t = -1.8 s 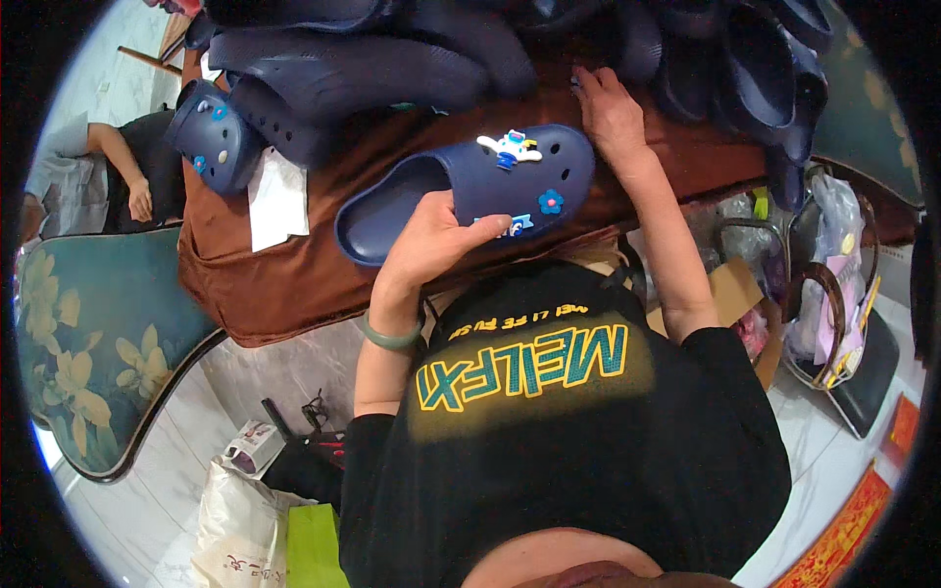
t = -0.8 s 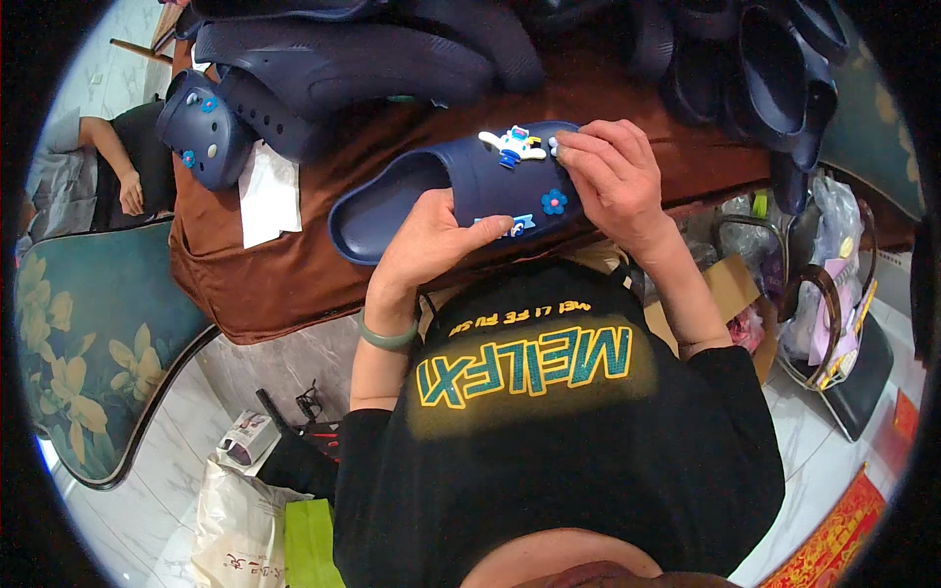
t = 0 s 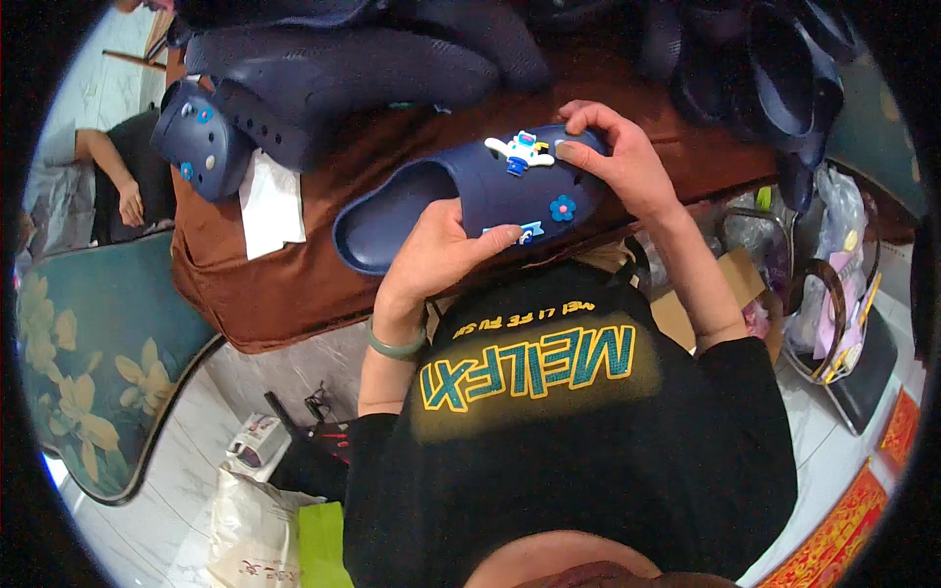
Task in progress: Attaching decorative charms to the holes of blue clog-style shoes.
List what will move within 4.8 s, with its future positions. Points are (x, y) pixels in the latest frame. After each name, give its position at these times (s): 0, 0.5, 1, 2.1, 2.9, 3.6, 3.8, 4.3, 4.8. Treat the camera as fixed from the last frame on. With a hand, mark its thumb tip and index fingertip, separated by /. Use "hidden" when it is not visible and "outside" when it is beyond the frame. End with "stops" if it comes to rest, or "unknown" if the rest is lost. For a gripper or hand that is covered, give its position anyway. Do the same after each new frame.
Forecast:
navy clog with dog and banner charms: (470, 194) (482, 196) (475, 192) (586, 156) (583, 150) (872, 361) (900, 291) (838, 75) (818, 63)
navy clog with heart charms: (823, 100) (823, 100) (823, 100) (805, 92) (288, 179) (314, 171) (317, 165) (387, 182) (447, 198)
small pale heart charm: (560, 146) hidden hidden (667, 112) (667, 110) hidden hidden hidden hidden
white cartoon dog charm: hidden hidden hidden hidden hidden hidden hidden (325, 192) (416, 158)
blue flower charm: hidden hidden hidden (830, 52) (161, 156) (260, 120) (288, 114) (353, 103) (485, 127)
lollipop charm: hidden hidden hidden hidden (251, 150) (274, 137) (276, 129) (408, 195) (464, 210)
lavender heart charm: hidden hidden hidden hidden (192, 131) (229, 111) (233, 102) (388, 129) (490, 161)
lavender heart charm: hidden hidden hidden hidden hidden hidden hidden (330, 128) (460, 128)
left hand: (518, 236)/(511, 215) (507, 237)/(505, 214) (487, 230)/(483, 206) (613, 184)/(618, 151) (350, 244)/(326, 206) (327, 234)/(332, 190) (334, 232)/(330, 189) (362, 260)/(346, 208) (381, 214)/(387, 176)
right hand: (562, 153)/(562, 129) (547, 159)/(539, 134) (553, 150)/(554, 117) (804, 154)/(802, 141) (515, 238)/(506, 207) (781, 351)/(811, 350) (815, 300)/(825, 294) (825, 106)/(825, 104) (818, 134)/(819, 115)

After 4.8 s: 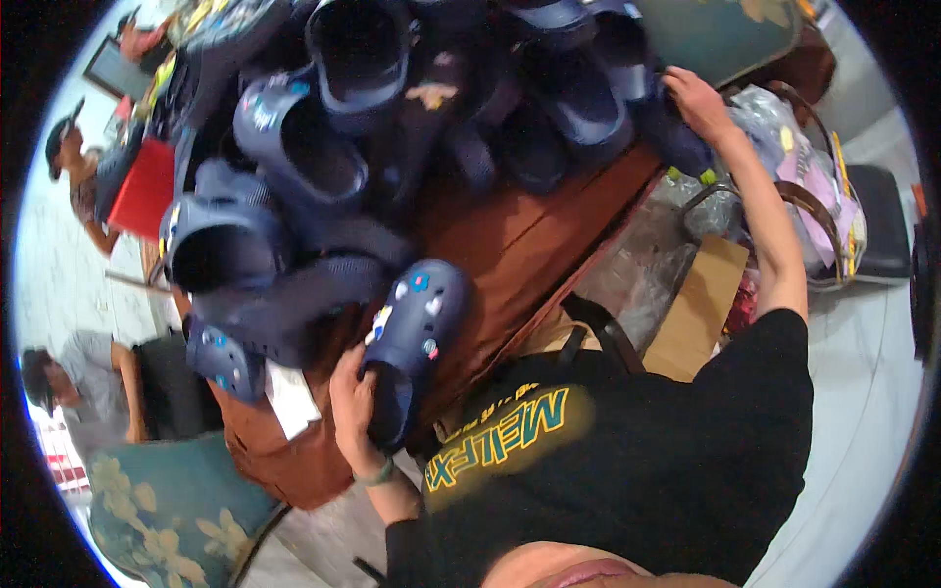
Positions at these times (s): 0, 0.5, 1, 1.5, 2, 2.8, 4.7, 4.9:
navy clog with heart charms: (412, 345) (400, 339) (430, 364) (437, 358) (433, 341) (433, 340) (421, 333) (420, 340)
white cartoon dog charm: (379, 325) (356, 334) (402, 345) (413, 304) (404, 275) stops
blue flower charm: (419, 281) (405, 287) (452, 302) (500, 317) hidden hidden hidden (457, 266)
lollipop charm: (431, 348) (439, 340) (495, 369) (495, 368) (480, 349) (477, 348) hidden hidden
lavender heart charm: (434, 304) (437, 301) (515, 338) (517, 338) (496, 312) (494, 311) hidden hidden
lavender heart charm: (401, 290) (393, 292) (434, 302) (477, 311) (462, 282) hidden (424, 241) (424, 241)
left hand: (372, 372)/(366, 344) (399, 359)/(408, 348) (488, 369)/(486, 360) (483, 362)/(482, 354) (464, 347)/(467, 333) (458, 345)/(461, 330) (448, 340)/(444, 317) (442, 351)/(435, 328)
right hand: (680, 92)/(668, 76) (530, 278)/(511, 248) (466, 341)/(434, 314) (432, 273)/(435, 276) (474, 286)/(452, 270) (443, 244)/(446, 238) (459, 330)/(466, 313) (479, 227)/(479, 220)

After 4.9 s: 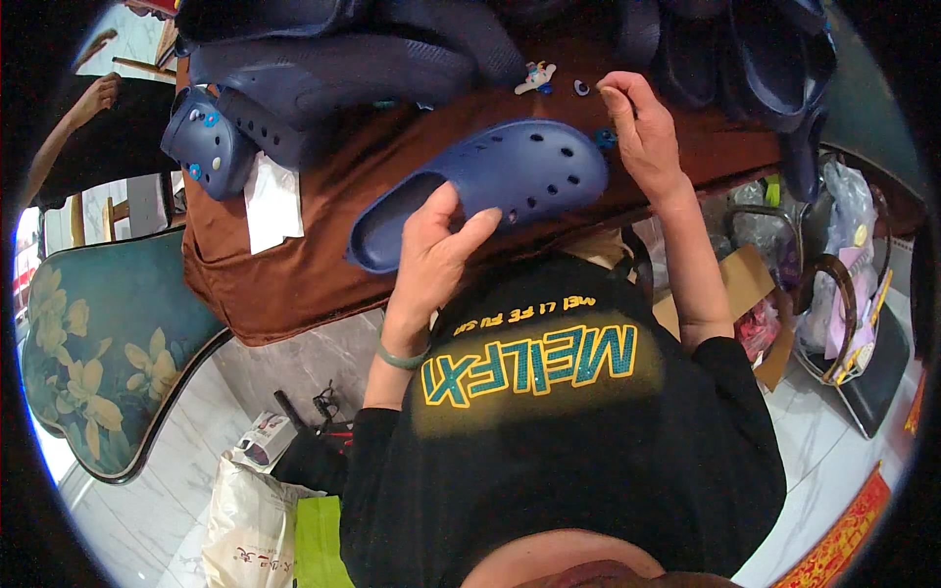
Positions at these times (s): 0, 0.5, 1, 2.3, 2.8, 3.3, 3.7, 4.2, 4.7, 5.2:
navy clog with heart charms: (482, 188) (458, 201) (454, 202) (461, 201) (460, 200) (455, 201) (460, 196) (450, 176) (430, 178) (442, 182)
white cartoon dog charm: (537, 78) (537, 78) hidden (483, 135) (471, 154) (471, 160) (474, 154) (443, 132) (440, 132) (461, 128)
blue flower charm: (604, 140) (604, 140) (604, 140) (604, 140) (604, 140) (604, 140) (611, 102) (591, 118) (480, 189) (493, 190)
left hand: (496, 213)/(496, 182) (489, 201)/(497, 192) (491, 200)/(497, 187) (482, 204)/(497, 189) (483, 204)/(492, 196) (483, 209)/(491, 200) (476, 205)/(489, 188) (455, 167)/(468, 161) (463, 182)/(470, 179) (505, 198)/(492, 187)
right hand: (602, 97)/(603, 90) (573, 91)/(576, 63) (554, 78)/(548, 58) (501, 144)/(497, 133) (501, 152)/(483, 139) (513, 174)/(490, 164) (613, 98)/(614, 82) (590, 128)/(600, 111) (516, 190)/(509, 177) (540, 201)/(516, 179)

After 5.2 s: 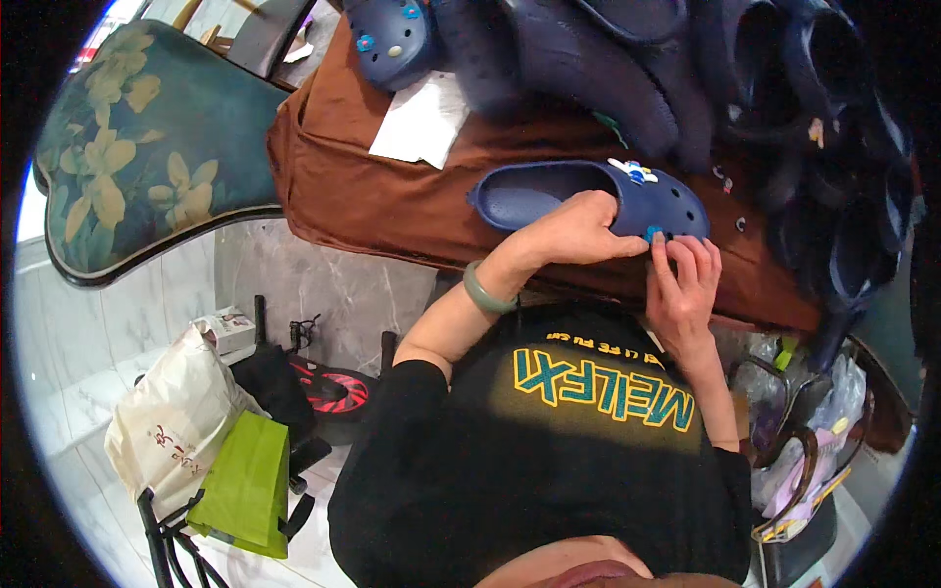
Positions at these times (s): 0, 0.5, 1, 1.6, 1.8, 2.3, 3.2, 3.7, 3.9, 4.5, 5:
navy clog with heart charms: (591, 203) (602, 198) (609, 200) (614, 193) (607, 187) (616, 197) (608, 199) (595, 196) (595, 198) (608, 199) (604, 203)
white cartoon dog charm: (634, 172) (626, 163) (617, 161) (611, 154) (604, 146) (620, 157) (624, 164) stops
blue flower charm: (653, 235) (656, 230) (646, 224) (636, 217) (627, 210) (652, 224) (656, 231) stops
lollipop charm: (726, 184) (726, 184) (726, 184) (726, 184) (726, 184) (726, 184) (728, 184) (711, 184) (703, 185) (674, 186) (673, 189)
lavender heart charm: (741, 223) (741, 223) (741, 223) (741, 223) (741, 223) (741, 223) hidden hidden hidden (740, 216) (692, 234)
left hand: (638, 246)/(624, 230) (633, 236)/(632, 221) (634, 228)/(626, 211) (615, 201)/(601, 177) (608, 199)/(587, 168) (625, 241)/(620, 194) (635, 241)/(625, 223) stops
right hand: (654, 263)/(653, 236) (657, 255)/(658, 233) (645, 277)/(642, 225) (626, 257)/(619, 230) (619, 266)/(611, 246) (630, 279)/(626, 263) (724, 189)/(727, 180) (678, 199)/(678, 186) (685, 206)/(674, 191) (733, 216)/(739, 203) (696, 233)/(697, 224)

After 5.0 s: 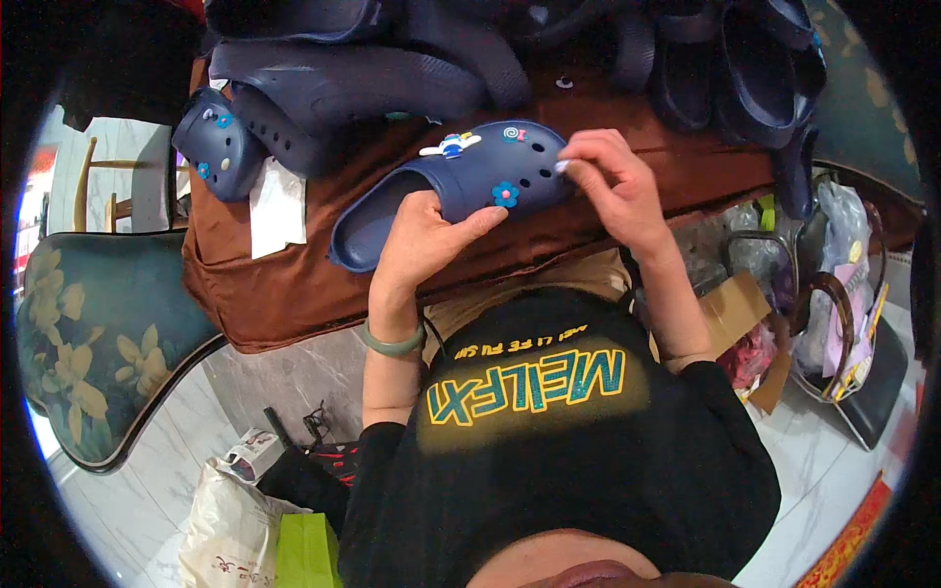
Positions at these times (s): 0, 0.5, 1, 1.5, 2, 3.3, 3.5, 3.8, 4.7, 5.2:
navy clog with heart charms: (456, 188) (475, 176) (479, 178) (428, 194) (420, 207) (444, 193) (440, 192) (438, 192) (415, 204) (435, 188)
lavender heart charm: (562, 166) (531, 176) (537, 177) (544, 178) (551, 179) (542, 176) (541, 176) (540, 176) (532, 180) (539, 174)
lavender heart charm: (565, 82) (565, 82) (565, 82) (565, 82) (565, 82) (566, 91) (560, 110) (549, 148) (543, 142) (535, 143)
left hand: (500, 211)/(491, 199) (493, 210)/(485, 192) (490, 207)/(485, 192) (509, 203)/(493, 192) (511, 217)/(482, 218) (452, 170)/(436, 211) (458, 172)/(436, 214) (458, 173)/(438, 213) (469, 177)/(445, 217) (461, 174)/(444, 212)
right hand: (571, 161)/(568, 151) (532, 175)/(534, 141) (533, 173)/(537, 164) (553, 180)/(551, 162) (549, 187)/(538, 112) (564, 97)/(566, 87) (582, 101)/(576, 101) (551, 132)/(550, 133) (541, 133)/(547, 136) (583, 133)/(566, 125)

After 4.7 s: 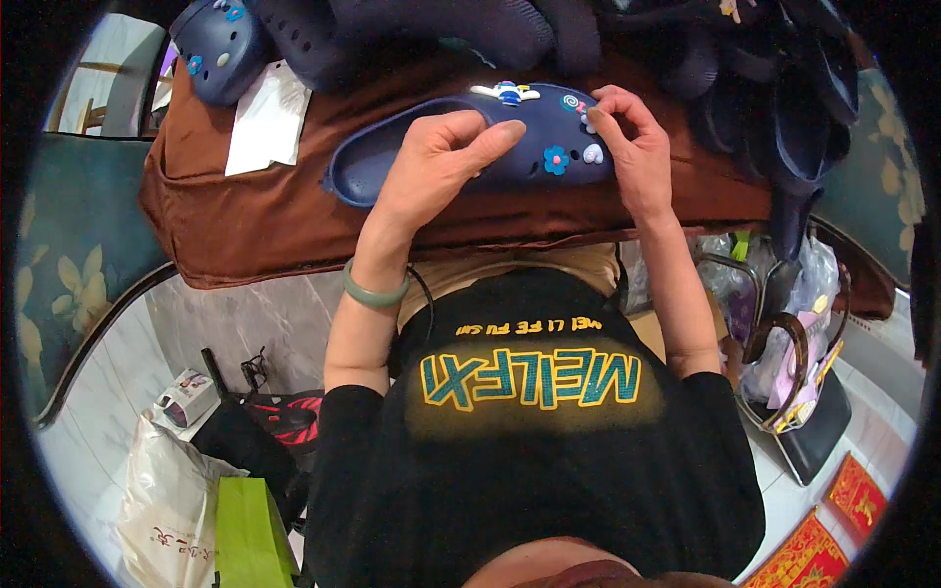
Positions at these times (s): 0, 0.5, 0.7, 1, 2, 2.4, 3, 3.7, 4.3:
navy clog with heart charms: (478, 140) (498, 129) (507, 135) (520, 143) hidden hidden hidden hidden hidden
navy clog with Alice and bear charms: outside outside outside outside outside outside outside (520, 205) (484, 179)
Alice banner charm: hidden hidden hidden hidden hidden hidden outside (575, 173) (500, 139)
left hand: (518, 130)/(474, 167) (508, 124)/(472, 162) (508, 133)/(477, 158) (528, 161)/(522, 157) unknown
right hand: (590, 109)/(593, 115) (626, 122)/(607, 109) (623, 126)/(604, 114) (628, 128)/(603, 114) (592, 132)/(579, 128) (588, 133)/(574, 131) (586, 131)/(574, 129) (612, 127)/(594, 122) (554, 146)/(537, 97)

